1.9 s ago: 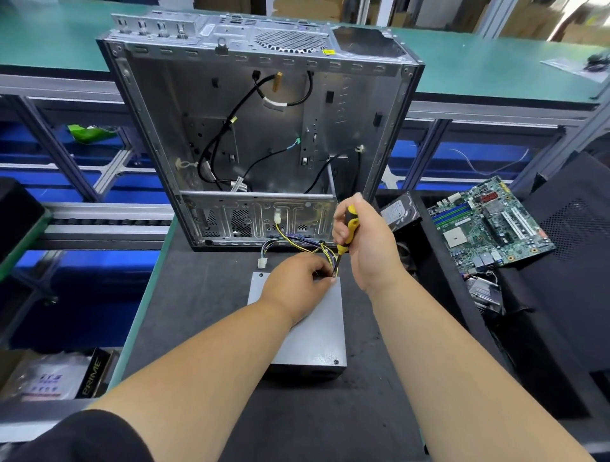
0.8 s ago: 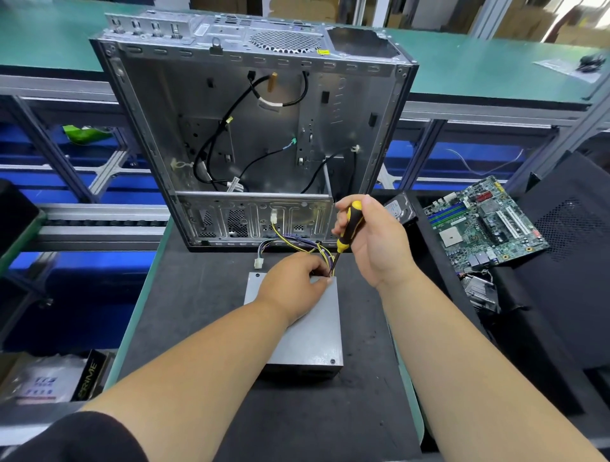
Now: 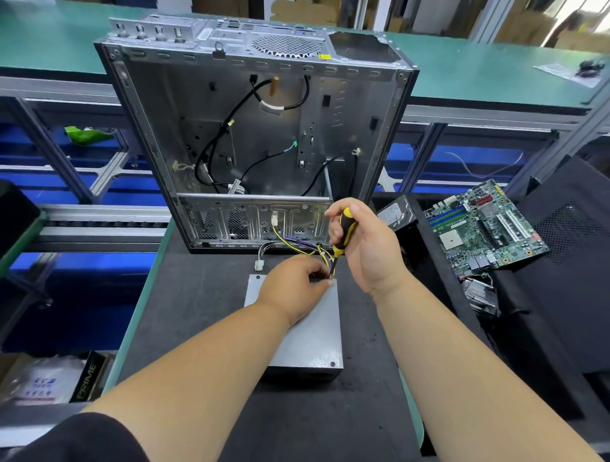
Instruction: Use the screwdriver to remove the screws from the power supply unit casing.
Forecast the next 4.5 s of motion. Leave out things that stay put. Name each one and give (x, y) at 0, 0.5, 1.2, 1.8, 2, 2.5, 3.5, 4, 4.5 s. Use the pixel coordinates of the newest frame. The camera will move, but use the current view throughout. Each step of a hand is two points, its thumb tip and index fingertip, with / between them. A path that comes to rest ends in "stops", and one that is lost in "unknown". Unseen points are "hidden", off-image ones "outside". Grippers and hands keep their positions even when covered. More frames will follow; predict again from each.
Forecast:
right hand: (348, 209)/(327, 216) (349, 197)/(333, 211) (342, 201)/(332, 211) (344, 206)/(346, 219) (343, 208)/(330, 218) (344, 204)/(339, 217) (354, 199)/(330, 222) (341, 206)/(329, 216) (336, 205)/(334, 218)

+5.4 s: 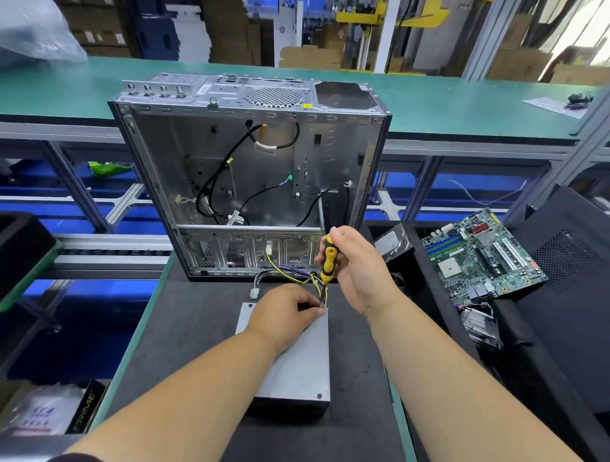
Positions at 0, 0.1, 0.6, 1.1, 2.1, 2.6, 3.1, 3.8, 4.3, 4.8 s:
yellow and black screwdriver: (328, 268) (330, 267) (326, 268) (324, 265) (325, 266) (326, 265) (327, 265) (325, 266) (327, 267) (354, 275)
right hand: (330, 232)/(324, 246) (333, 228)/(321, 245) (325, 232)/(324, 246) (326, 225)/(307, 249) (326, 229)/(323, 246) (330, 222)/(311, 254) (334, 228)/(319, 248) (331, 229)/(321, 249) (326, 224)/(320, 255) (347, 258)/(344, 276)

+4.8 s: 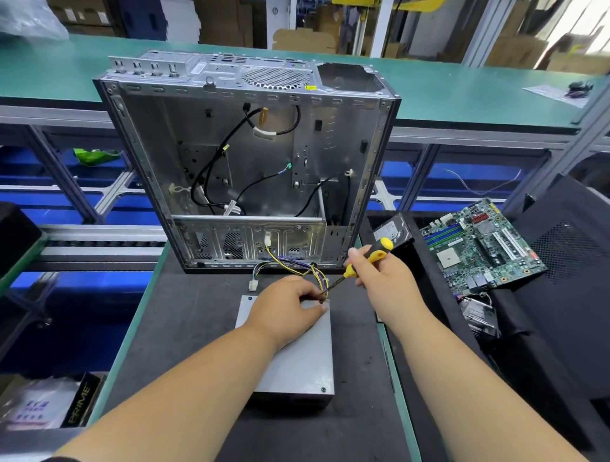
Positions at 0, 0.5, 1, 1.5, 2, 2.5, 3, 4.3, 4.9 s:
yellow and black screwdriver: (358, 267) (349, 289) (334, 295) (421, 298) (431, 287) (374, 304) (330, 355) (314, 377) (308, 364)
grey power supply unit: (284, 347) (284, 347) (285, 347) (284, 347) (284, 346) (280, 344) (274, 343) (271, 346) (269, 350)
left hand: (327, 304)/(325, 298) (302, 302)/(319, 291) (302, 301)/(318, 296) (303, 300)/(322, 299) (302, 300)/(322, 297) (324, 398)/(333, 351) (297, 407)/(327, 358) (316, 402)/(310, 387) (317, 400)/(307, 390)
right hand: (351, 249)/(348, 267) (326, 297)/(330, 296) (318, 301)/(325, 304) (406, 306)/(409, 308) (418, 288)/(417, 298) (368, 289)/(368, 283) (351, 310)/(334, 330) (329, 336)/(320, 357) (314, 315)/(298, 350)

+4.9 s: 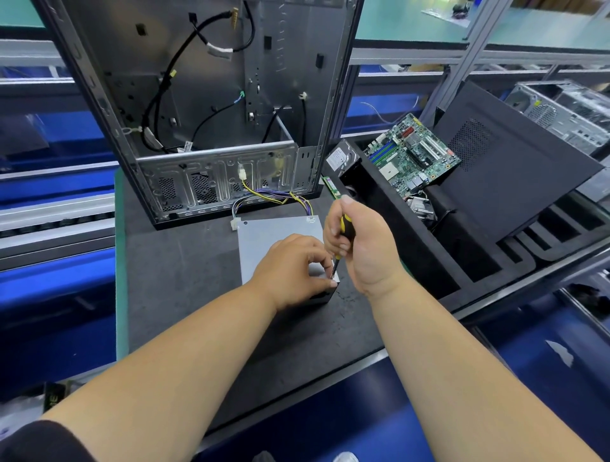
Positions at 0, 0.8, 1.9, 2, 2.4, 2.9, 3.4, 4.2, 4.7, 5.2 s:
right hand: (337, 202)/(334, 231) (347, 198)/(345, 219) (375, 188)/(347, 213) (372, 191)/(353, 211) (361, 190)/(343, 218) (355, 202)/(352, 214) (358, 200)/(346, 215) (359, 201)/(358, 213) (357, 200)/(349, 208) (363, 192)/(349, 216)

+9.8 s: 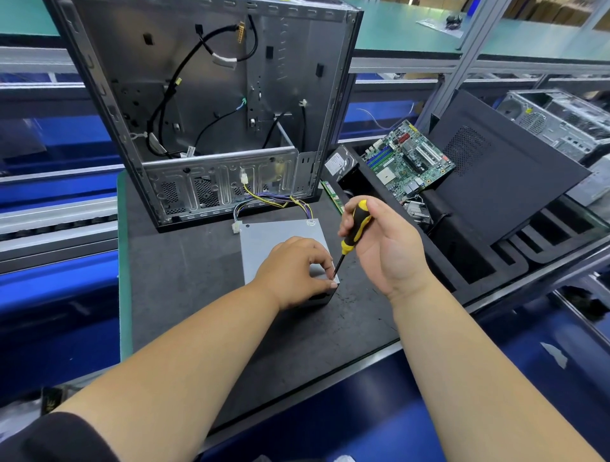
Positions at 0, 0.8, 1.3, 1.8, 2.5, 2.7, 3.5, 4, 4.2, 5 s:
yellow and black screwdriver: (352, 238) (348, 241) (348, 241) (352, 241) (348, 240) (353, 239) (353, 225) (336, 264) (335, 264) (399, 210)
grey power supply unit: (287, 260) (287, 261) (287, 261) (287, 260) (287, 261) (288, 261) (292, 259) (292, 258) (292, 257) (300, 257)
left hand: (338, 285)/(328, 279) (338, 285)/(330, 278) (338, 284)/(330, 278) (338, 284)/(330, 277) (338, 286)/(329, 277) (338, 285)/(328, 277) (315, 268)/(316, 253) (298, 265)/(305, 241) (299, 262)/(303, 241) (301, 259)/(310, 244)
right hand: (366, 204)/(346, 212) (358, 203)/(338, 212) (356, 204)/(349, 218) (372, 189)/(342, 216) (364, 194)/(334, 222) (372, 194)/(340, 223) (340, 235)/(342, 236) (330, 284)/(329, 275) (328, 283)/(328, 276) (390, 218)/(389, 217)

